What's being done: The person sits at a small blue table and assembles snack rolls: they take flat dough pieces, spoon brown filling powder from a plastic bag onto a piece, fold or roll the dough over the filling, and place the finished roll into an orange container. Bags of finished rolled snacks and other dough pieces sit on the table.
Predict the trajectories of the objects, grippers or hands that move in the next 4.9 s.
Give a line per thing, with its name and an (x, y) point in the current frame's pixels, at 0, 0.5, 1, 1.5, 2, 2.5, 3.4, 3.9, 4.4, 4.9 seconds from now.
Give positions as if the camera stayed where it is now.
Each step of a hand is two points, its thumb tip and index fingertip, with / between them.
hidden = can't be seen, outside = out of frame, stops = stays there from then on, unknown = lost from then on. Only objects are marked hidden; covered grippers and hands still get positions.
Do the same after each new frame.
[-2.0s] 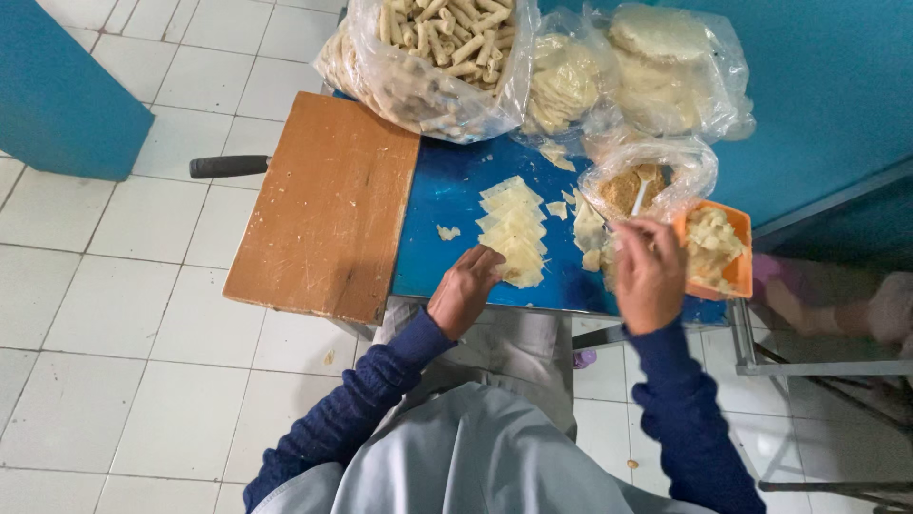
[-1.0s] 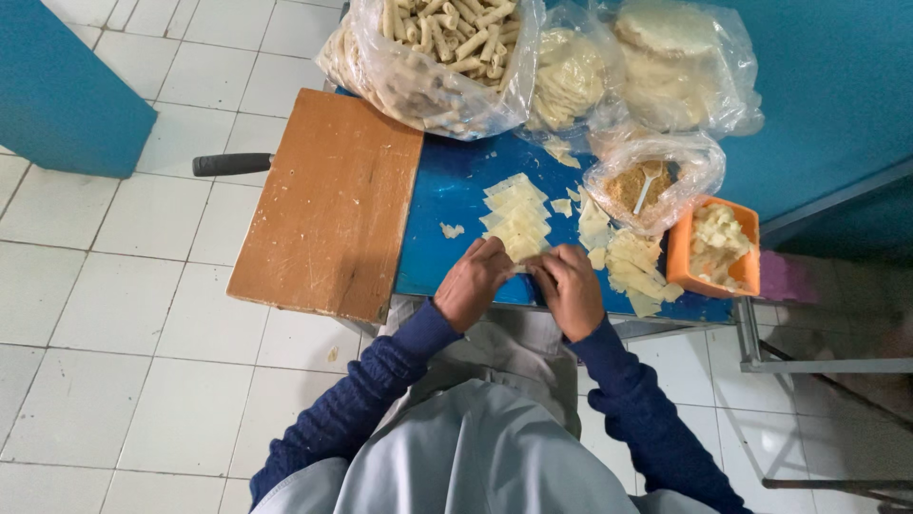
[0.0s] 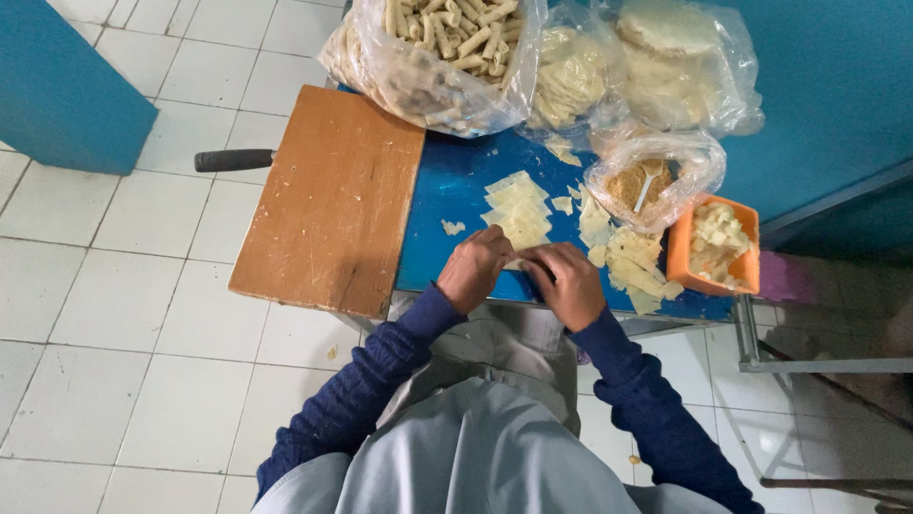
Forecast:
right hand: (527, 264)/(523, 254) (518, 268)/(529, 245) (531, 274)/(530, 261) (540, 286)/(537, 277) (522, 269)/(524, 259) (522, 259)/(522, 254) (522, 264)/(521, 255) (519, 259)/(522, 252) (519, 257)/(525, 250) (538, 271)/(523, 245)

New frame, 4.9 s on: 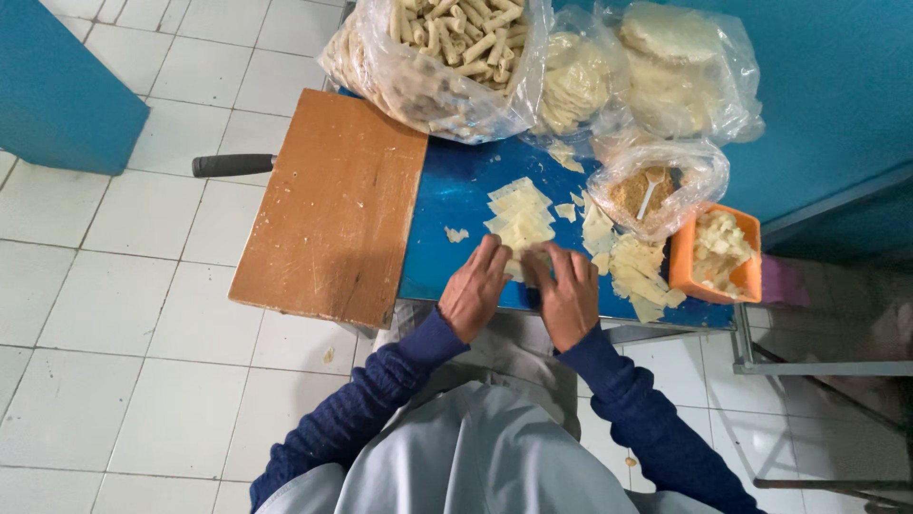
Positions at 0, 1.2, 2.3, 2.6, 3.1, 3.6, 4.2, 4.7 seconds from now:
white plastic spoon: (646, 198) (646, 198) (648, 183) (655, 182) (659, 194) (641, 211) (638, 228) (546, 269)
left hand: (510, 278)/(508, 255) (517, 300)/(527, 266) (516, 298)/(524, 267) (514, 297)/(523, 266) (514, 297)/(524, 266) (512, 299)/(522, 267) (494, 271)/(485, 252) (488, 260)/(485, 261)
right hand: (539, 277)/(524, 251) (652, 135)/(643, 124) (644, 193)/(661, 200) (654, 192)/(679, 183) (666, 194)/(672, 190) (649, 228)/(649, 219) (653, 253)/(650, 239) (576, 286)/(564, 272)

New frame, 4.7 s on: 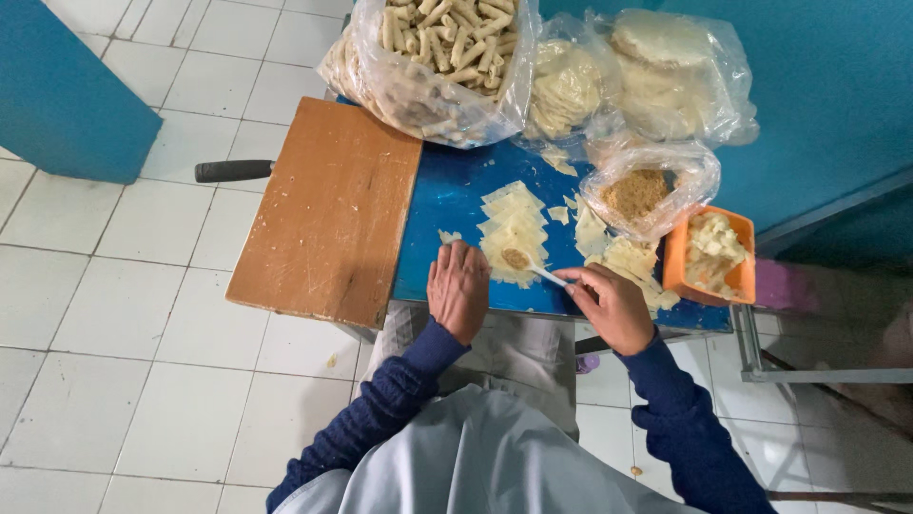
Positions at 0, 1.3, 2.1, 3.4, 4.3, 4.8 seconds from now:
white plastic spoon: (541, 271) (647, 202) stops
left hand: (483, 263)/(480, 264) (501, 274)/(505, 256) (507, 279)/(509, 262) (509, 263)/(508, 256) (510, 256)/(508, 249) (505, 254)/(509, 247)
right hand: (572, 288)/(559, 274) (594, 262)/(586, 245) (520, 277)/(526, 259) (521, 261)/(519, 255) (515, 262)/(519, 253) (528, 259)/(525, 246)

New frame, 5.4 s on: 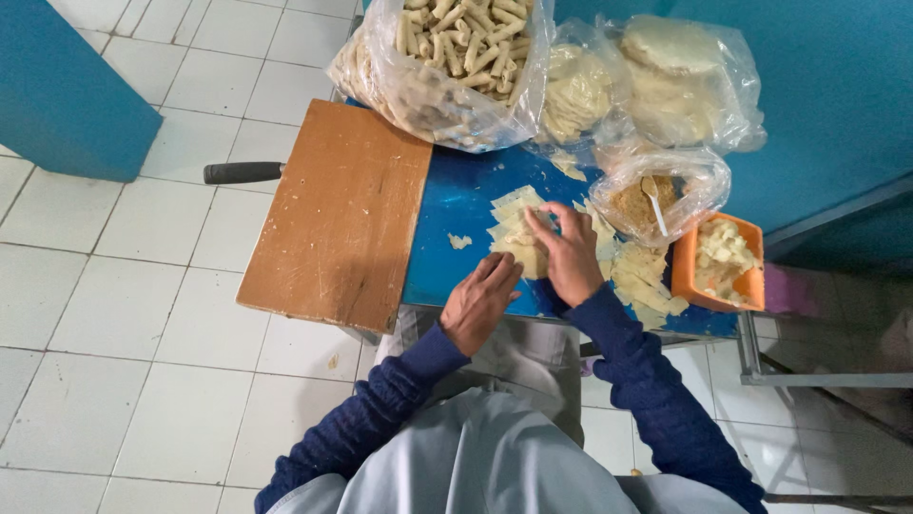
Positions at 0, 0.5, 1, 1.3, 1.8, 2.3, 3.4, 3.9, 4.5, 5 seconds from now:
white plastic spoon: (656, 208) (656, 208) (656, 208) (653, 199) (659, 217) (653, 222) (548, 268) (547, 270) (657, 222) (657, 222)
left hand: (516, 297)/(521, 263) (524, 304)/(529, 269) (522, 304)/(536, 273) (521, 299)/(528, 275) (506, 269)/(491, 251) (504, 267)/(494, 248) (500, 263)/(495, 250) (491, 256)/(493, 251) (502, 259)/(509, 248) (507, 258)/(512, 243)
right hand: (550, 244)/(523, 211) (536, 227)/(532, 195) (641, 123)/(632, 130) (654, 209)/(670, 201) (668, 228)/(672, 226) (663, 231)/(662, 225) (569, 279)/(564, 270) (584, 296)/(567, 272) (586, 261)/(583, 252) (552, 275)/(548, 260)

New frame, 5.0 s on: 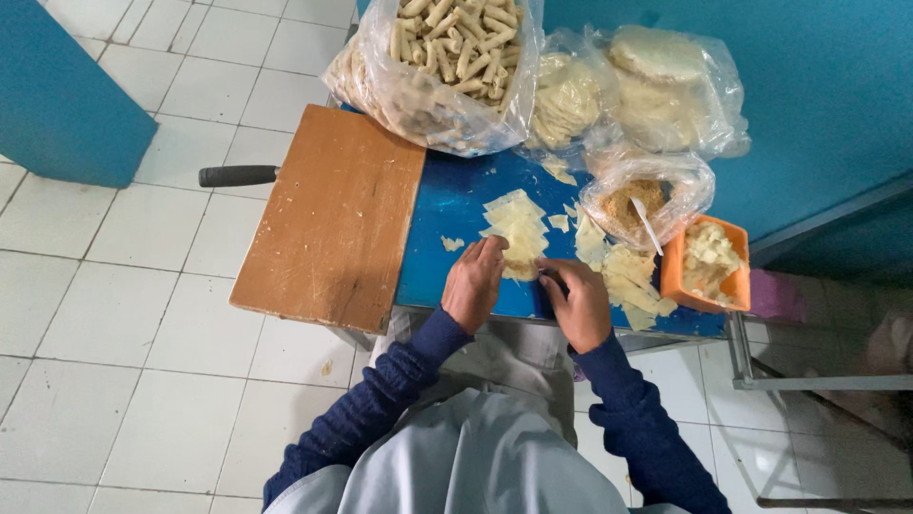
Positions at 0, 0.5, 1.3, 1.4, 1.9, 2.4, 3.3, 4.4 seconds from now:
thin pale dough wrapper: (521, 263) (515, 267) (515, 267) (514, 267) (509, 264) (508, 263) (513, 259) (515, 238)
left hand: (500, 261)/(505, 246) (510, 285)/(510, 255) (510, 265)/(510, 260) (509, 261)/(508, 258) (492, 260)/(499, 243) (487, 252)/(485, 250) (509, 265)/(512, 252) (516, 295)/(519, 262)
right hand: (544, 277)/(540, 263) (533, 276)/(528, 264) (524, 267)/(524, 259) (523, 265)/(522, 256) (520, 262)/(524, 255) (520, 265)/(523, 258) (521, 261)/(523, 255) (541, 246)/(519, 210)

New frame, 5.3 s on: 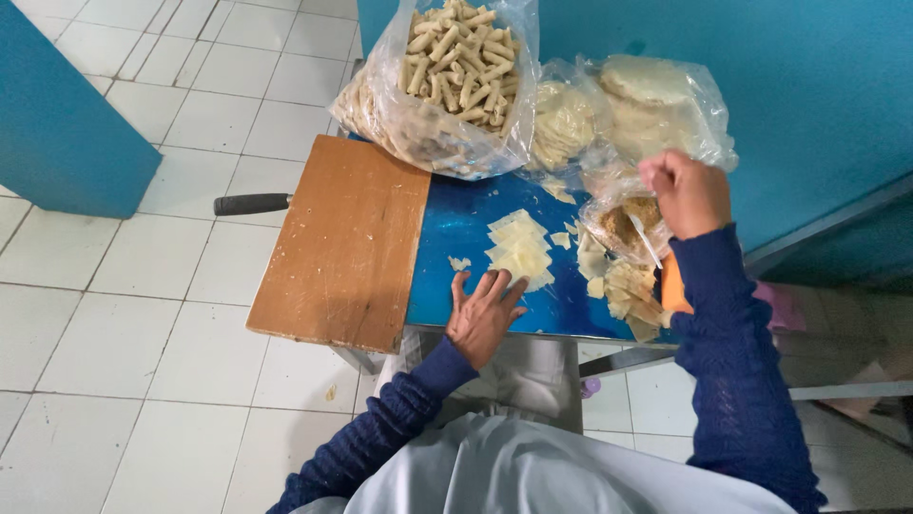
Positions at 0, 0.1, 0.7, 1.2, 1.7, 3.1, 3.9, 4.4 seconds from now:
white plastic spoon: (643, 237) (642, 237) (643, 233) (647, 236) (550, 273) (626, 250) (564, 275) (608, 246)
left hand: (523, 311)/(524, 278) (523, 311)/(525, 277) (521, 311)/(523, 278) (515, 304)/(520, 279) (498, 282)/(486, 264) (497, 270)/(498, 263) (505, 269)/(514, 248) (511, 289)/(514, 259)
right hand: (649, 166)/(643, 166) (650, 209)/(647, 216) (653, 238)/(649, 232) (658, 244)/(653, 237) (567, 283)/(558, 271) (640, 259)/(636, 249) (583, 284)/(576, 275) (613, 262)/(608, 247)

